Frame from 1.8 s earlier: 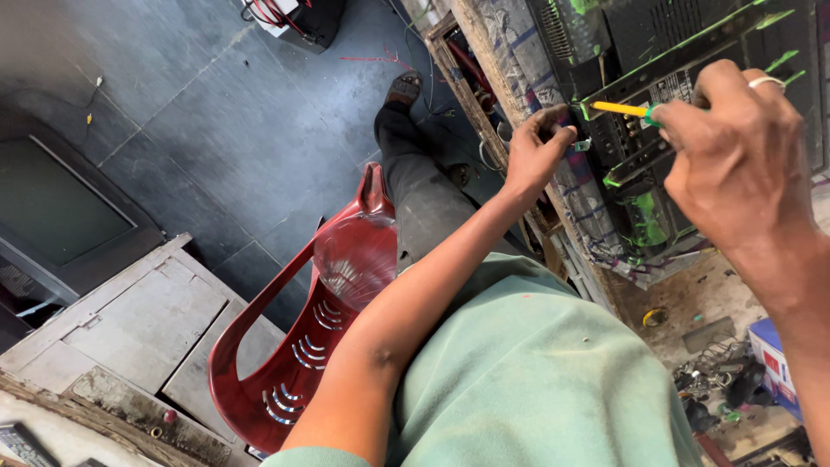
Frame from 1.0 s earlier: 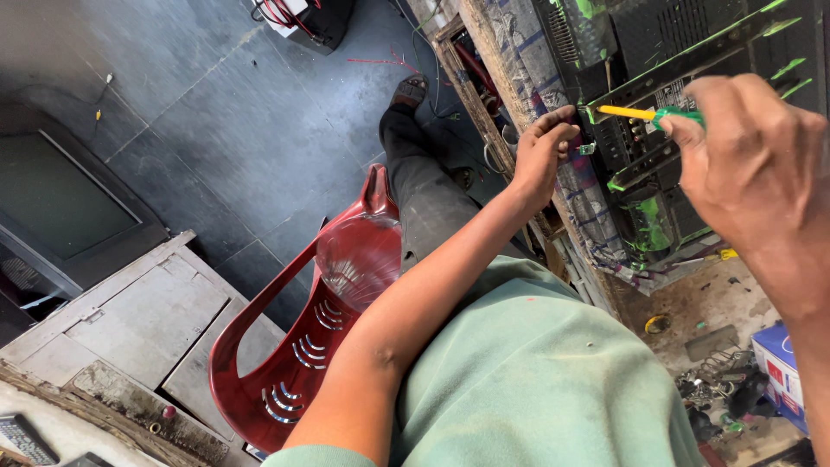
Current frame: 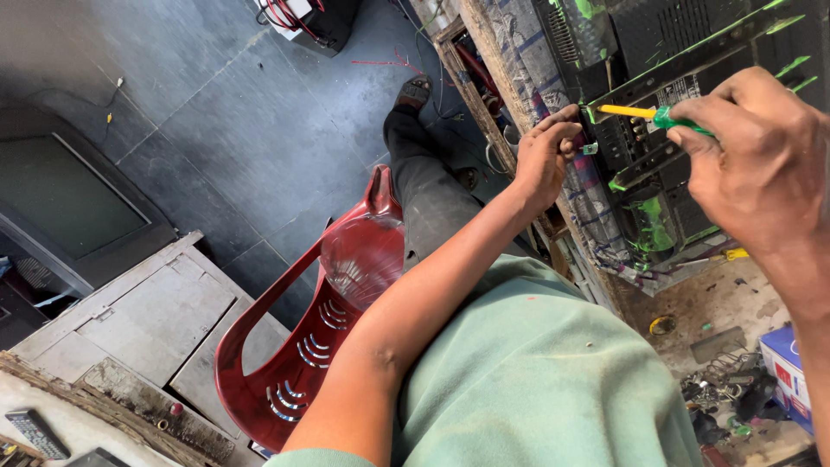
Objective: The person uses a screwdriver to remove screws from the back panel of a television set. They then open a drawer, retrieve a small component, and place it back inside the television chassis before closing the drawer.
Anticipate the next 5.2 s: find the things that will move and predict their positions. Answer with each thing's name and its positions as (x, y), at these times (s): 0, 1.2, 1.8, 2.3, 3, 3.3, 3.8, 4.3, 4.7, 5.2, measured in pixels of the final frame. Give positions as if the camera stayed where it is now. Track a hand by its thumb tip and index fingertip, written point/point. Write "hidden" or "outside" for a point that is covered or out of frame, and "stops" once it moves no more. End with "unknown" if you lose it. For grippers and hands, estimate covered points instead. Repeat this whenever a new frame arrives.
green-handled screwdriver with yellow shaft: (660, 117) (685, 121) (665, 120) (668, 118) (669, 121) (669, 121) (665, 111) (756, 72) (782, 172) (705, 165)
left hand: (575, 125)/(577, 105) (579, 139)/(578, 113) (580, 137)/(571, 112) (582, 138)/(574, 112) (586, 138)/(577, 113) (586, 140)/(578, 114) (575, 137)/(573, 117) (553, 151)/(556, 141) (594, 165)/(594, 160) (621, 166)/(617, 174)
right hand: (671, 132)/(683, 117) (696, 119)/(697, 113) (682, 144)/(704, 133) (694, 123)/(694, 120) (689, 136)/(715, 125) (686, 131)/(720, 115) (691, 121)/(696, 112) (823, 110)/(826, 95) outside (752, 188)/(762, 180)

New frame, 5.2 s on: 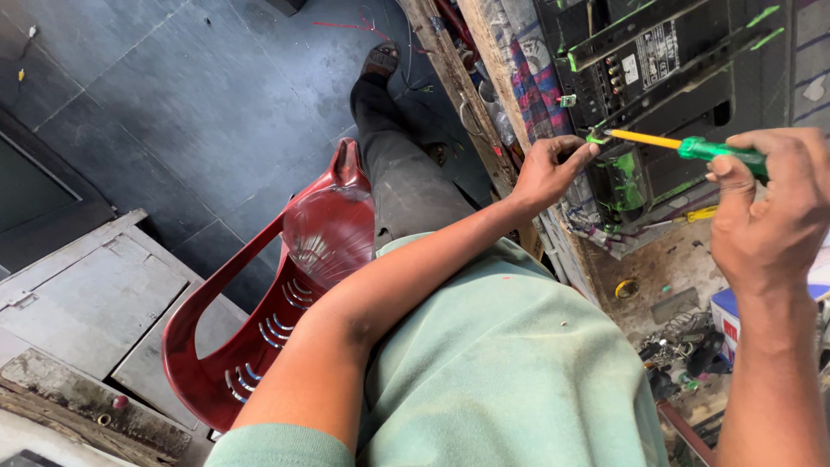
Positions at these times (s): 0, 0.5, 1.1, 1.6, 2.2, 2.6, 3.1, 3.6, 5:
left hand: (596, 146)/(592, 154) (601, 152)/(596, 154) (601, 152)/(594, 153) (601, 153)/(596, 152) (600, 151)/(593, 149) (599, 153)/(593, 155) (599, 153)/(580, 133) stops
right hand: (730, 172)/(741, 163) (712, 179)/(727, 169) (693, 168)/(698, 157) (689, 158)/(699, 149) (692, 160)/(708, 154) (701, 160)/(718, 144) (698, 160)/(716, 139) (695, 156)/(710, 128) (689, 150)/(703, 135)

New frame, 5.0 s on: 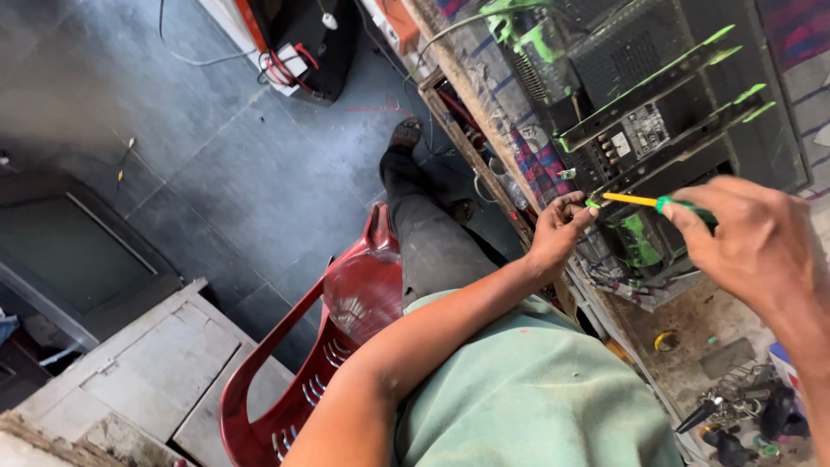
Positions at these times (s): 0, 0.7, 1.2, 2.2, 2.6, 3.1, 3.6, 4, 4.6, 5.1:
green-handled screwdriver with yellow shaft: (660, 204) (688, 208) outside (817, 320) (789, 308) (766, 301) (777, 291) (788, 308) (667, 314) (693, 317)
left hand: (593, 209)/(582, 194) (588, 201)/(587, 189) (609, 219)/(605, 214) (630, 263)/(629, 257) (668, 287)/(692, 268) (710, 297)/(748, 286) (708, 291)/(722, 288) (694, 286)/(720, 282) (655, 300)/(677, 288) (621, 299)/(622, 301)
right hand: (675, 211)/(684, 197) (667, 210)/(700, 197) (810, 242)/outside (804, 321)/outside (773, 310)/(800, 311) (755, 338)/(759, 322) (748, 330)/(776, 303) (764, 316)/(811, 299) (657, 320)/(662, 314) (642, 309)/(651, 309)

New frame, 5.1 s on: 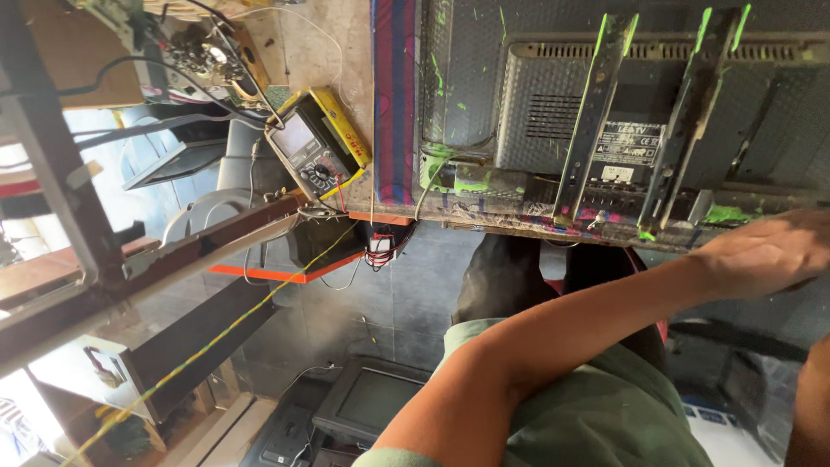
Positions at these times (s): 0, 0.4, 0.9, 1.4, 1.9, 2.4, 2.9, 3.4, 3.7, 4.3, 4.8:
left hand: (806, 259)/(817, 257) outside (775, 291)/(792, 276) (728, 327)/(732, 317) (719, 332)/(724, 324) (722, 333)/(724, 325) (718, 331)/(721, 324) (727, 327)/(727, 320) (734, 326)/(735, 320) (768, 289)/(792, 292) outside
right hand: (795, 294)/(816, 285) outside outside outside outside outside outside outside outside outside outside

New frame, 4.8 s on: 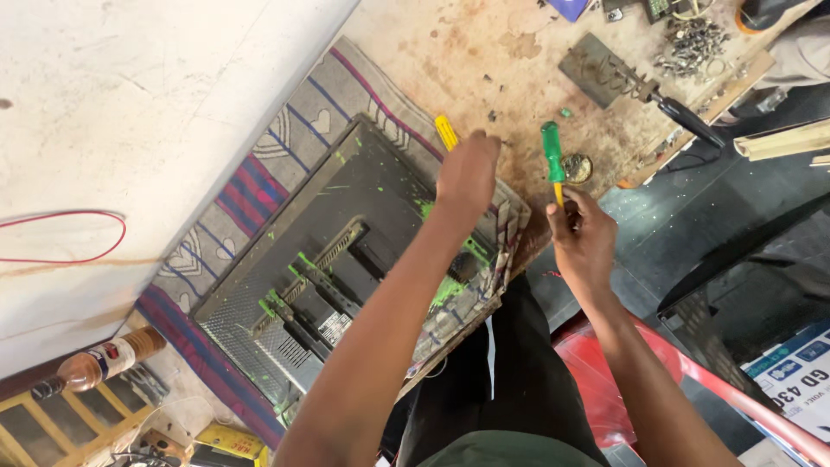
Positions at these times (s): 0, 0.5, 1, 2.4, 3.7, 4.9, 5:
green-handled screwdriver with yellow shaft: (556, 178) (542, 156) (532, 222) stops
left hand: (481, 163)/(489, 155) (475, 170)/(481, 147) (450, 419)/(448, 415) outside (416, 458)/(414, 450) (412, 420)/(425, 419) (408, 421)/(417, 404)
right hand: (550, 204)/(559, 188) (538, 193)/(547, 169) (480, 302)/(474, 299) outside/(495, 451) (474, 308)/(474, 288) (450, 415)/(451, 405) (435, 436)/(437, 428)

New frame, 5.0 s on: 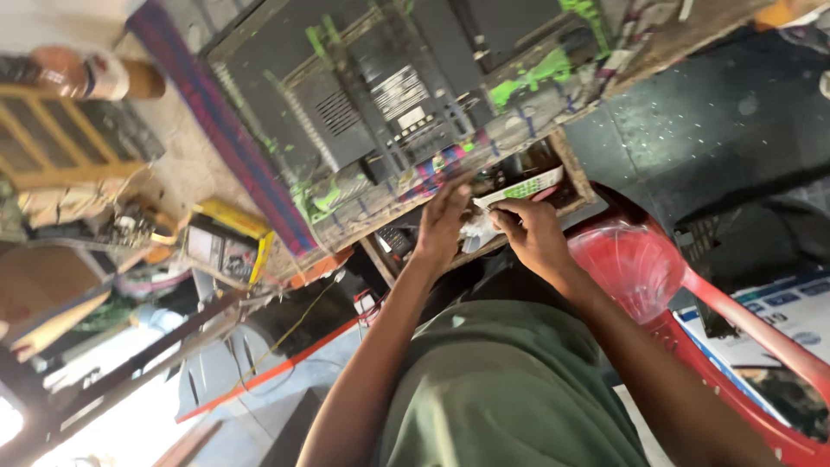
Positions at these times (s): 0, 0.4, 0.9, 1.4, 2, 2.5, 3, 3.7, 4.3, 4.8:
metal tweezers: hidden (495, 232) (508, 176) (506, 177) (514, 181) (472, 245) (462, 204) (450, 191) (437, 252) (523, 213)
left hand: (461, 202)/(471, 192) (437, 195)/(440, 191) (484, 291)/(490, 286) (496, 384)/(497, 376) (484, 336)/(487, 330) (454, 235)/(459, 226) (432, 247)/(441, 236) (420, 253)/(428, 246) (413, 237)/(423, 236) (434, 262)/(442, 260)
right hand: (494, 213)/(495, 210) (481, 217)/(480, 215) (503, 174)/(502, 176) (501, 172)/(500, 175) (505, 171)/(504, 173) (462, 250)/(463, 250) (455, 198)/(455, 198) (445, 187)/(444, 185) (441, 258)/(441, 257) (528, 224)/(524, 212)

